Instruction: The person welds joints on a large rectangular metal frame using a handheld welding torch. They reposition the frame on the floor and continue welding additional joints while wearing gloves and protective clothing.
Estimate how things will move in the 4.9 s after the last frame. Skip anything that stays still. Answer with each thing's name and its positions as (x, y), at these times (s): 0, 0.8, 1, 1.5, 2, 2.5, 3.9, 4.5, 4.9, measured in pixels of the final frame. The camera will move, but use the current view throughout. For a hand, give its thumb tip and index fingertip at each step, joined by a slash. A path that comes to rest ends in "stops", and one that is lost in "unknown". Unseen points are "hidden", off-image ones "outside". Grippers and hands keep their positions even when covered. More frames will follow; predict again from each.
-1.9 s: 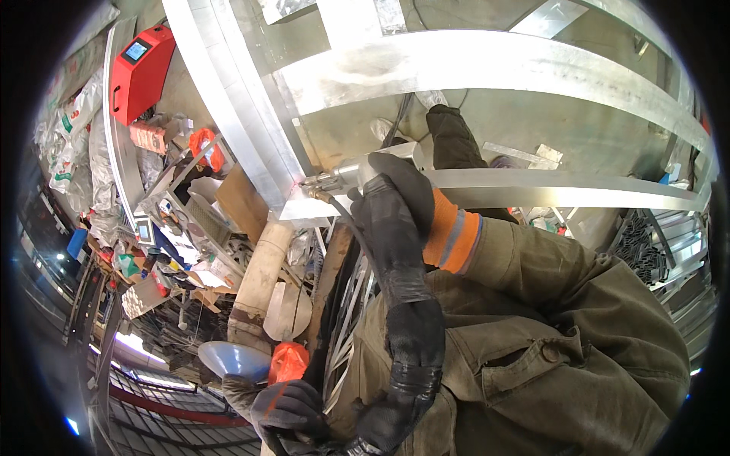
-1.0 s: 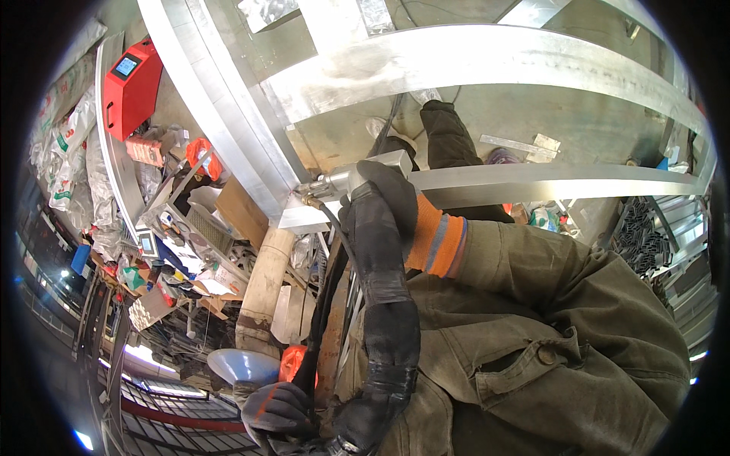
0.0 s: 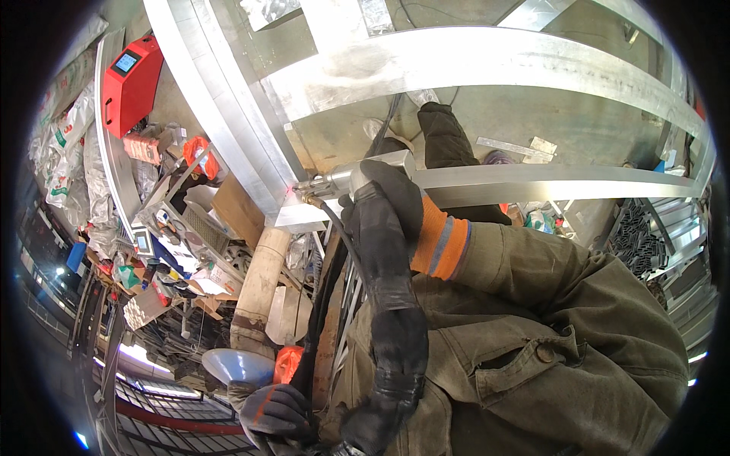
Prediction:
left hand: (291, 447)/(287, 428) (301, 435)/(294, 420) (300, 436)/(293, 421) (292, 446)/(297, 422) outside/(303, 425) outside/(303, 429) outside/(304, 431) stops
right hand: (355, 227)/(356, 172) (353, 229)/(354, 174) (354, 228)/(354, 174) (356, 196)/(354, 182) (358, 215)/(349, 182) (356, 228)/(352, 172) (362, 210)/(344, 182) (364, 203)/(350, 174) (355, 218)/(347, 178)

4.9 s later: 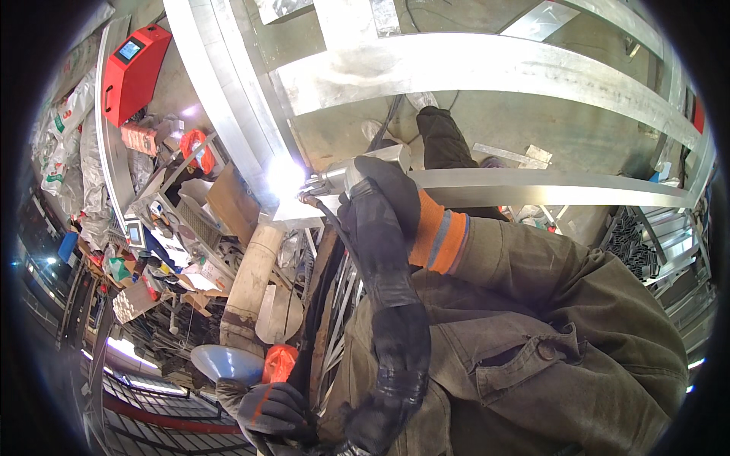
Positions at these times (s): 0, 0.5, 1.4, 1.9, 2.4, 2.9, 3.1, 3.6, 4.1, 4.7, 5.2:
right hand: (357, 214)/(351, 173) (364, 193)/(355, 180) (373, 216)/(366, 173) (370, 208)/(369, 160) (356, 218)/(359, 167) (354, 223)/(354, 170) (356, 224)/(354, 171) (355, 217)/(358, 164) (358, 224)/(356, 173) (370, 210)/(353, 177) (359, 215)/(356, 172)

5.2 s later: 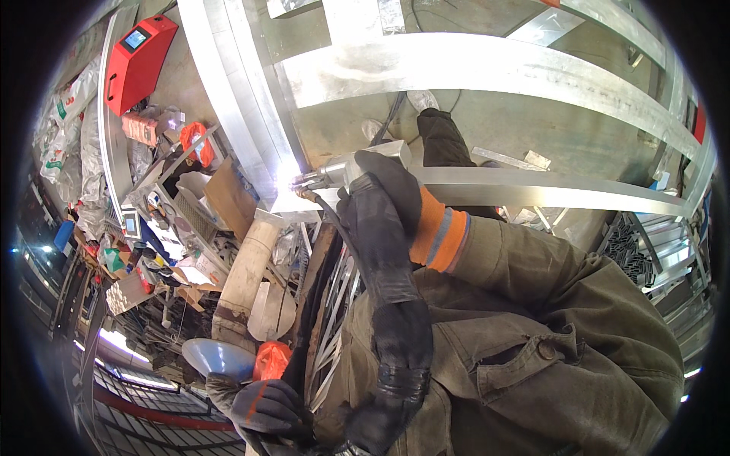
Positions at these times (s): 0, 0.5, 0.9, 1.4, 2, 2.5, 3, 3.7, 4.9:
left hand: outside/(293, 432) (276, 451)/(288, 428) outside/(294, 429) (274, 444)/(281, 423) (274, 450)/(286, 424) (272, 455)/(288, 426) outside/(288, 425) outside/(290, 427) (272, 443)/(280, 421)
right hand: (356, 209)/(355, 166) (361, 207)/(362, 161) (362, 204)/(363, 158) (369, 190)/(360, 159) (363, 195)/(355, 160) (355, 204)/(359, 157) (352, 209)/(355, 163) (362, 207)/(355, 163) (360, 196)/(353, 160)

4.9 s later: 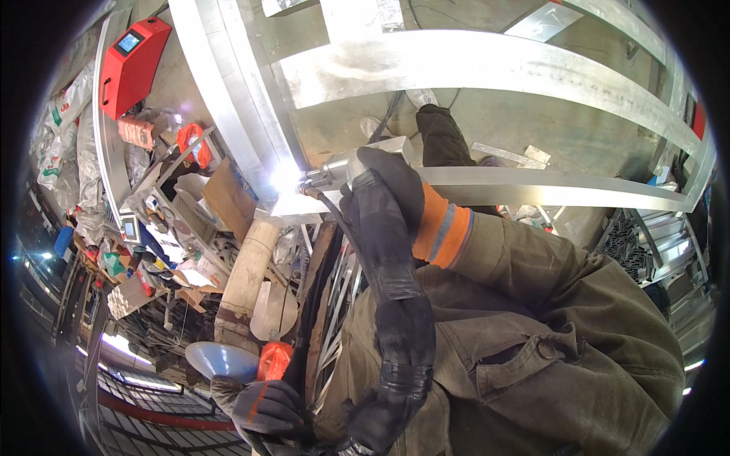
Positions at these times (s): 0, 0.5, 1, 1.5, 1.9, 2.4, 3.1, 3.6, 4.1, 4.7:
left hand: (282, 449)/(288, 426) (276, 451)/(288, 426) outside/(296, 430) outside/(296, 428) outside/(294, 428) outside/(289, 426) (277, 447)/(287, 426) stops

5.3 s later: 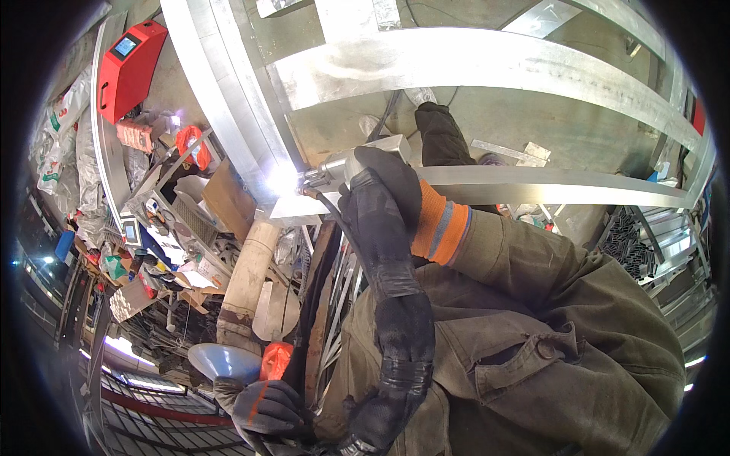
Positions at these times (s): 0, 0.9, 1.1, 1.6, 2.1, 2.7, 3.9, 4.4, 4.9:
right hand: (362, 198)/(357, 159) (356, 201)/(357, 153) (356, 200)/(357, 155) (358, 195)/(357, 162) (375, 188)/(358, 158) (371, 197)/(365, 157) (362, 193)/(357, 165) (372, 181)/(357, 166) (368, 190)/(354, 171)

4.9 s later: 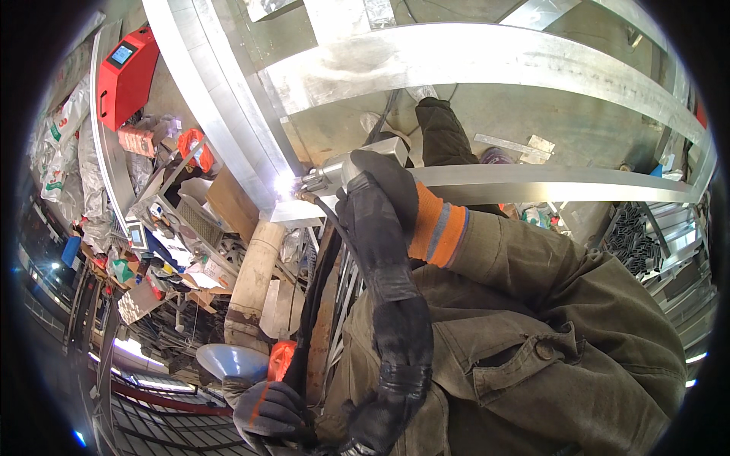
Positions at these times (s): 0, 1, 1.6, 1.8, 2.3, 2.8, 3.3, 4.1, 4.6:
right hand: (363, 195)/(348, 175) (354, 191)/(347, 172) (364, 159)/(352, 171) (359, 167)/(351, 170) (358, 182)/(350, 170) (359, 197)/(354, 165) (359, 201)/(351, 169) (361, 169)/(350, 166) (361, 160)/(354, 178)

